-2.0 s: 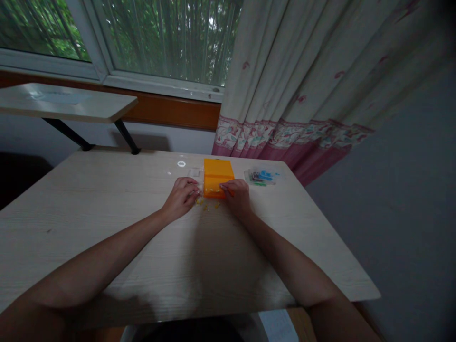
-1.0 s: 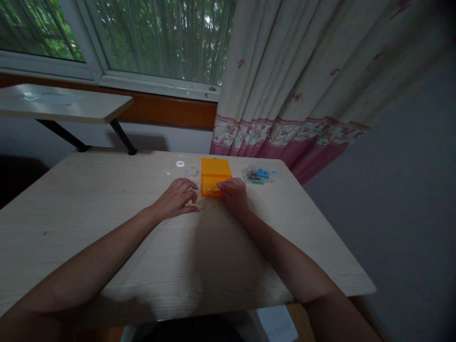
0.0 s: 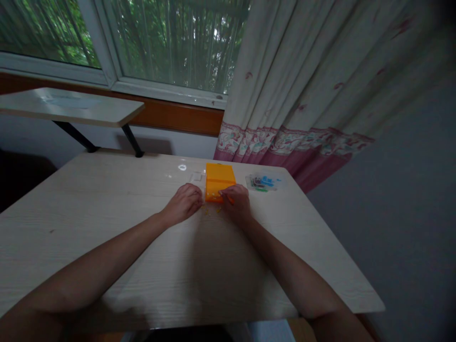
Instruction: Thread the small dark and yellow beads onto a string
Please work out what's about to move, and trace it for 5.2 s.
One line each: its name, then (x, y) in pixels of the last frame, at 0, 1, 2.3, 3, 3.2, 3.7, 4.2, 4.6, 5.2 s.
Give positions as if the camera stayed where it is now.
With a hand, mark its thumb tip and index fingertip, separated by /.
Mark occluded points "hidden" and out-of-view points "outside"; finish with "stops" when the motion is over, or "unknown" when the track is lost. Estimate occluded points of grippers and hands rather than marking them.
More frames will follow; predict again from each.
left hand: (202, 203)/(201, 204) (205, 200)/(205, 202) (195, 190)/(195, 192) (200, 206)/(197, 201) (200, 206)/(194, 202) (201, 206)/(195, 205) (199, 209)/(194, 209) (197, 206)/(195, 209) (203, 203)/(204, 203)
right hand: (221, 194)/(219, 195) (210, 208)/(209, 208) (224, 191)/(224, 192) (224, 190)/(223, 192) (224, 190)/(223, 193) (224, 191)/(223, 193) (224, 191)/(223, 193) (224, 191)/(222, 193) (213, 203)/(210, 200)

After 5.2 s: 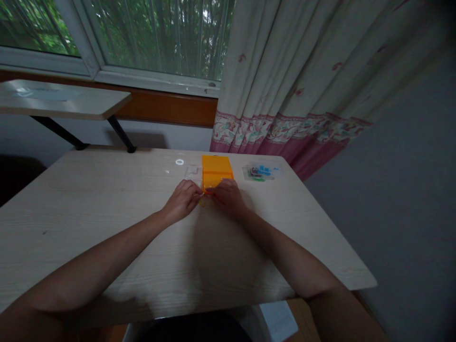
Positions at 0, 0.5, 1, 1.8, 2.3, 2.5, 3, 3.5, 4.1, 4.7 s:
right hand: (211, 195)/(207, 192) (209, 198)/(205, 196) (208, 200)/(206, 199) (220, 182)/(220, 184) (221, 181)/(220, 183) (221, 181)/(220, 184) (220, 181)/(220, 184) (220, 181)/(219, 184) (208, 198)/(206, 194) (207, 200)/(204, 199)

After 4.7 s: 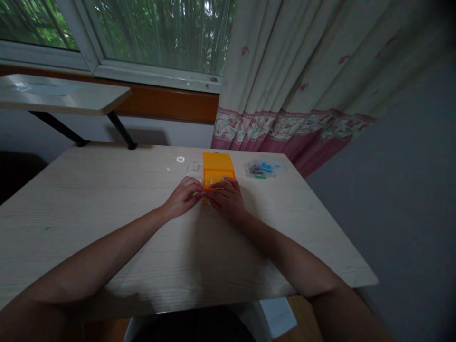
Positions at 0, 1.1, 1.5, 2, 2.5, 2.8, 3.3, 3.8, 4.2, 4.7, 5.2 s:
left hand: (203, 194)/(203, 194) (199, 187)/(202, 187) (201, 190)/(202, 189) (198, 203)/(205, 198) (201, 203)/(203, 199) (203, 202)/(203, 200) (202, 198)/(200, 197) (203, 193)/(202, 194) (203, 193)/(202, 194) (203, 192)/(203, 194) (201, 189)/(203, 191)
right hand: (208, 197)/(205, 196) (223, 178)/(222, 180) (224, 177)/(222, 181) (224, 177)/(222, 182) (223, 177)/(222, 183) (223, 178)/(222, 183) (222, 178)/(221, 183) (209, 198)/(206, 195) (208, 199)/(205, 197) (209, 197)/(206, 196) (223, 178)/(223, 180)

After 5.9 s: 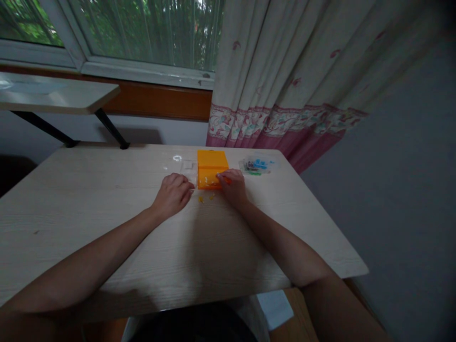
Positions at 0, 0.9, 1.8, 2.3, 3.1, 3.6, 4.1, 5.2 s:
thin string with small beads: (206, 198) (205, 197) (200, 190) (200, 193) (200, 192) (205, 197) stops
left hand: (192, 192)/(193, 189) (194, 194)/(191, 192) (197, 192)/(197, 191) (197, 191)/(196, 192) (197, 191)/(200, 191) (194, 186)/(197, 185) (190, 182)/(193, 183) (193, 194)/(186, 191)
right hand: (218, 175)/(218, 178) (219, 175)/(218, 178) (205, 197)/(198, 188) (205, 195)/(200, 192) (205, 195)/(201, 192) (215, 181)/(214, 181) (219, 175)/(219, 176) (219, 175)/(218, 177)

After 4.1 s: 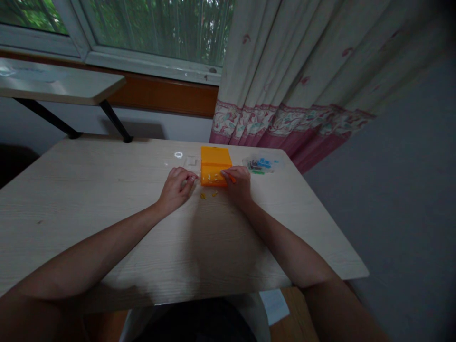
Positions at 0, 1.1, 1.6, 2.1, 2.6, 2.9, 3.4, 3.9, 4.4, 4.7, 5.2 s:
left hand: (194, 179)/(196, 179) (196, 191)/(189, 187) (196, 189)/(193, 188) (200, 187)/(200, 187) (201, 188)/(201, 189) (201, 188)/(201, 189) (197, 182)/(198, 185) (197, 182)/(197, 185) (192, 178)/(192, 183) (196, 190)/(190, 187) (195, 189)/(190, 189)
right hand: (223, 172)/(222, 173) (223, 172)/(221, 174) (222, 173)/(221, 175) (206, 191)/(204, 185) (207, 192)/(205, 190) (207, 192)/(205, 191) (222, 172)/(222, 174) stops

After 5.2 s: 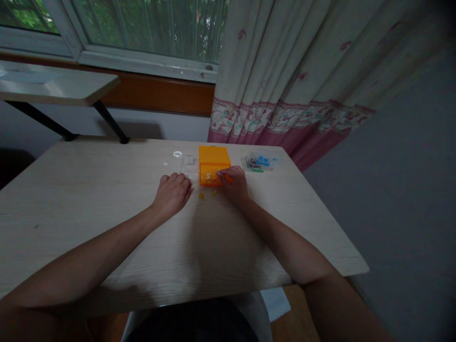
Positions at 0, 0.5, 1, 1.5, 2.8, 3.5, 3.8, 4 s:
left hand: (194, 189)/(189, 189) (200, 193)/(200, 194) (199, 189)/(199, 190) (200, 190)/(197, 193) (195, 180)/(196, 184) (187, 174)/(188, 177) (191, 188)/(186, 185) (193, 196)/(183, 189)
right hand: (218, 173)/(217, 175) (214, 178)/(213, 179) (205, 195)/(202, 189) (205, 195)/(200, 192) (221, 171)/(221, 173) (222, 171)/(221, 173) (220, 173)/(219, 173) (225, 165)/(223, 167)

